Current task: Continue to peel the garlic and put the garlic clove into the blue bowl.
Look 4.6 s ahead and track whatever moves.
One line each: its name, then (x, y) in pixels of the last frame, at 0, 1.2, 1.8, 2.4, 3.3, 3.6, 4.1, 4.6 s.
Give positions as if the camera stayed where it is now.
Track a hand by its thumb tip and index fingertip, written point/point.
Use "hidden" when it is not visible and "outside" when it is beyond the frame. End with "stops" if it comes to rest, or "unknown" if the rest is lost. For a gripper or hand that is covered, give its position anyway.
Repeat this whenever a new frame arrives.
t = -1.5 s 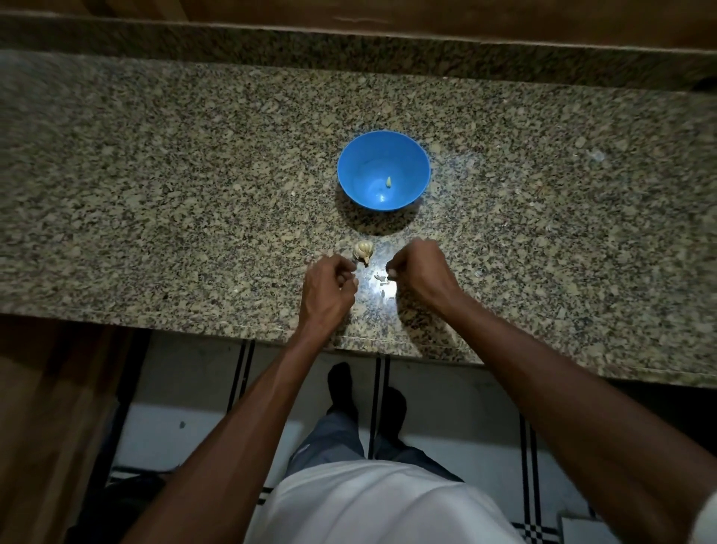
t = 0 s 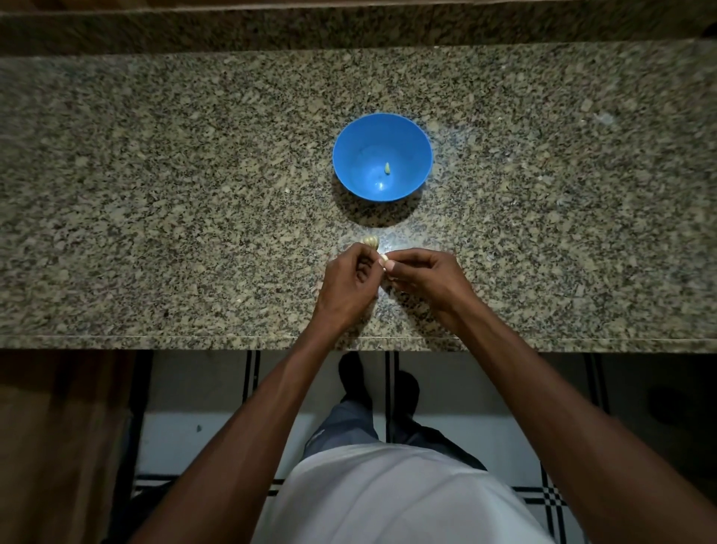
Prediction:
garlic clove: (383, 260) (386, 266) (393, 264) (394, 265) (393, 269) stops
left hand: (383, 261)/(377, 263) (380, 265)/(382, 259) (386, 261)/(385, 263) (386, 259)/(383, 261) (387, 274)/(386, 270) (389, 268)/(389, 268) (386, 277)/(383, 272) (394, 277)/(389, 271)
right hand: (385, 266)/(386, 261) (391, 271)/(391, 264) (400, 265)/(398, 260) (398, 272)/(394, 263) (400, 275)/(397, 272) (401, 270)/(397, 266) (398, 278)/(397, 273) (400, 277)/(399, 271)

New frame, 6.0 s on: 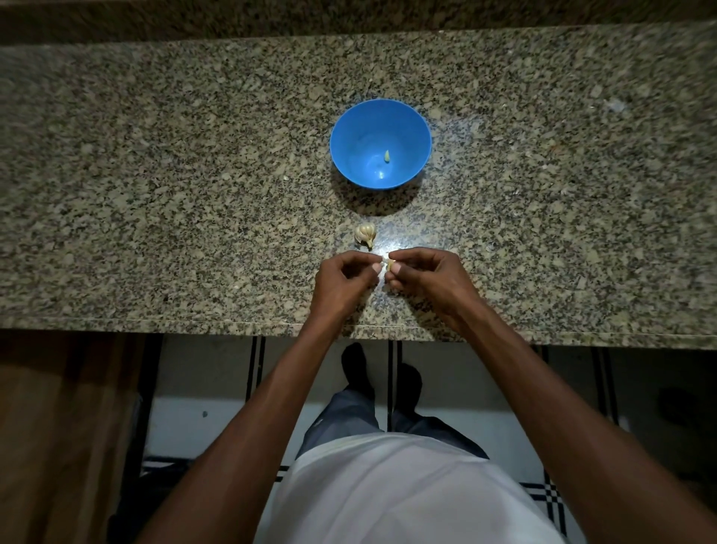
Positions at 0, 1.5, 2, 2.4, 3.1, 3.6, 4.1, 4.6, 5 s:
garlic clove: (390, 264) (388, 259) (388, 263) (384, 261) (383, 265) (386, 249) (382, 244) (389, 249) (390, 260)
left hand: (377, 268)/(379, 262) (395, 261)/(384, 262) (377, 270)/(374, 262) (379, 264)/(377, 258) (378, 264)/(377, 262) (382, 248)/(381, 247) (380, 250)/(383, 250) (384, 252)/(389, 252) (377, 266)/(379, 258)
right hand: (394, 268)/(393, 259) (390, 264)/(391, 261) (392, 268)/(387, 261) (389, 267)/(390, 258) (383, 265)/(384, 260) (389, 253)/(386, 247) (390, 244)/(387, 241) (395, 251)/(393, 245) (395, 261)/(390, 253)

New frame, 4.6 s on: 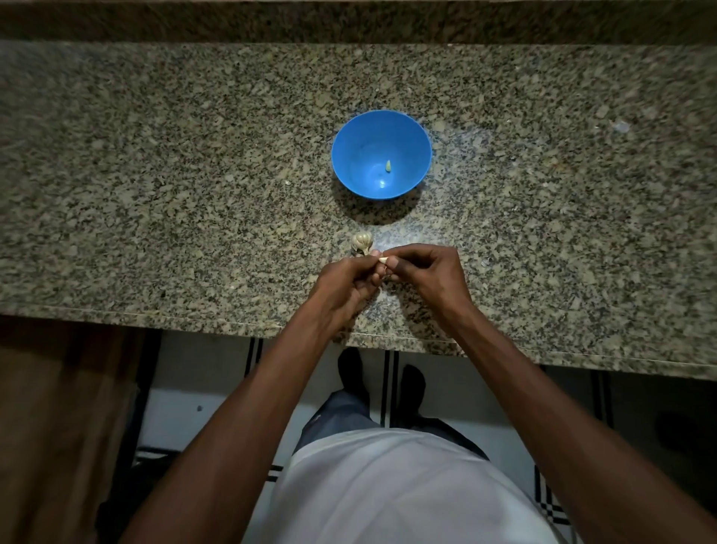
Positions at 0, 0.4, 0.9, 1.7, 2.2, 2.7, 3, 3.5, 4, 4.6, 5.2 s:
garlic clove: (383, 259) (384, 270) (378, 268) (374, 273) (375, 273) (376, 274) (378, 273) (377, 265) (395, 274) (382, 271) (380, 268)
left hand: (378, 262)/(384, 262) (371, 276)/(373, 267) (375, 270)/(372, 266) (367, 265)/(367, 270) (367, 264)/(363, 281) (369, 272)/(380, 280) (371, 264)/(379, 280) (369, 260)/(370, 272) (369, 280)/(374, 269) (377, 273)/(378, 265) (363, 273)/(370, 279)
right hand: (388, 262)/(388, 256) (389, 272)/(384, 263) (376, 270)/(381, 260) (379, 272)/(377, 277) (381, 271)/(378, 281) (389, 275)/(381, 276) (391, 273)/(379, 266) (378, 269)/(373, 261) (397, 278)/(393, 270) (386, 273)/(387, 270) (378, 271)/(384, 267)

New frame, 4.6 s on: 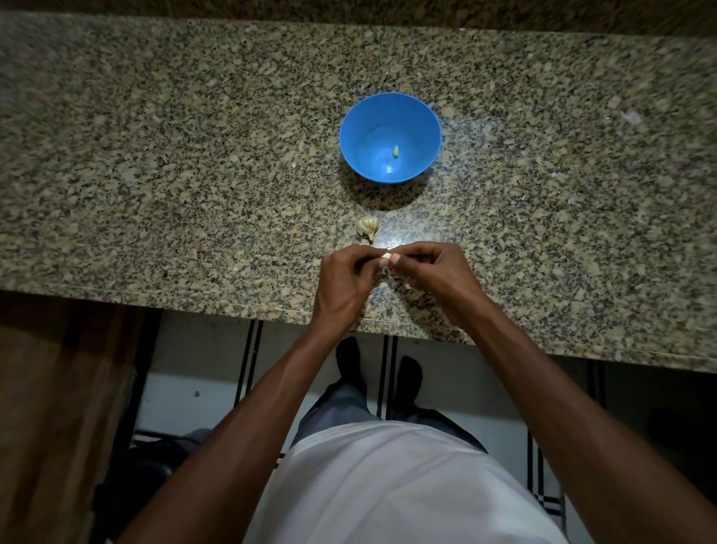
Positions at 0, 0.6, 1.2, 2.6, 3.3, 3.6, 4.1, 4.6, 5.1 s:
garlic clove: (388, 256) (386, 252) (384, 264) (382, 259) (387, 258) (386, 258) (381, 249) (386, 254) (404, 250)
left hand: (382, 257)/(384, 249) (369, 257)/(375, 264) (377, 268)/(383, 274) (376, 258)/(375, 266) (369, 270)/(367, 262) (373, 260)/(370, 256) (377, 256)/(379, 250) (375, 257)/(374, 257) (374, 273)/(365, 272)
right hand: (392, 257)/(393, 255) (384, 255)/(391, 251) (386, 266)/(390, 263) (386, 261)/(380, 248) (392, 265)/(388, 255) (390, 265)/(392, 259) (387, 253)/(387, 250) (390, 257)/(392, 238) (411, 247)/(409, 241)

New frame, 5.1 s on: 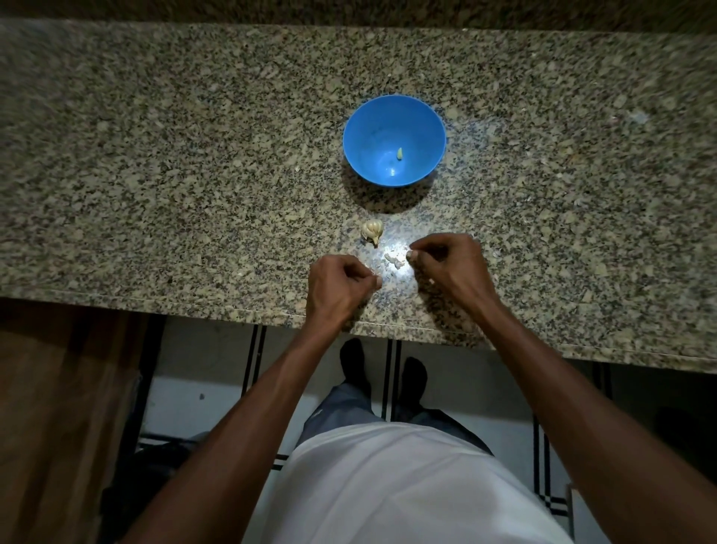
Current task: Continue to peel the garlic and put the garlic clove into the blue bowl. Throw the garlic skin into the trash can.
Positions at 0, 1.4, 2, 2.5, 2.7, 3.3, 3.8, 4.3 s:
garlic clove: (409, 254) (443, 220) stops
garlic skin pieces: (393, 260) (393, 260) (393, 260) (381, 278) (377, 282) (369, 281) (254, 301) outside
left hand: (379, 277)/(370, 276) (356, 307)/(363, 277) (354, 304)/(349, 264) (365, 293)/(372, 273) (368, 287)/(376, 277) (357, 282)/(365, 279) (251, 319)/(247, 311) outside
right hand: (416, 250)/(414, 245) (398, 295)/(391, 295) (401, 296)/(394, 292) (383, 286)/(375, 272) (385, 290)/(376, 281) (373, 281)/(368, 289) (256, 311)/(249, 313) outside

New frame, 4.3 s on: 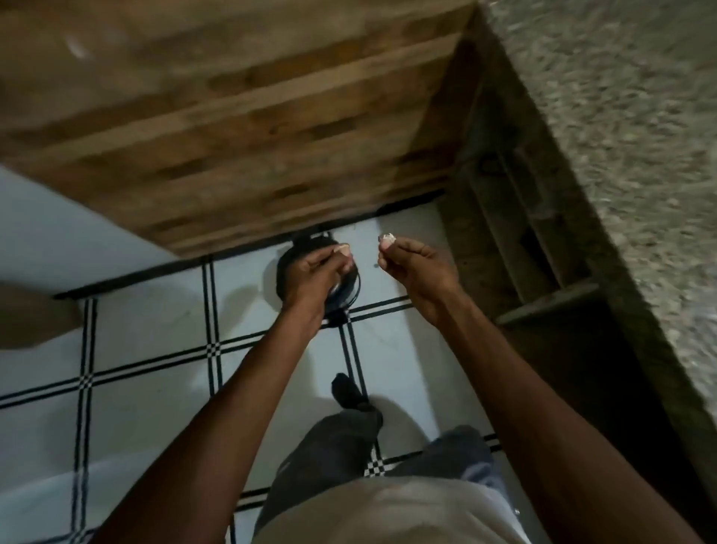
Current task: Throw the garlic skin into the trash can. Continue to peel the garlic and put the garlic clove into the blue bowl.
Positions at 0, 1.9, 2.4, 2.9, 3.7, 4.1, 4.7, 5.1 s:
garlic skin pieces: (365, 245) (318, 289) hidden hidden hidden hidden hidden hidden
left hand: (349, 256)/(346, 250) (299, 284)/(300, 288) (296, 270)/(305, 269) (329, 264)/(332, 262) outside outside outside outside
right hand: (382, 251)/(377, 247) (315, 275)/(315, 277) (317, 269)/(320, 269) (354, 253)/(356, 250) outside outside outside outside

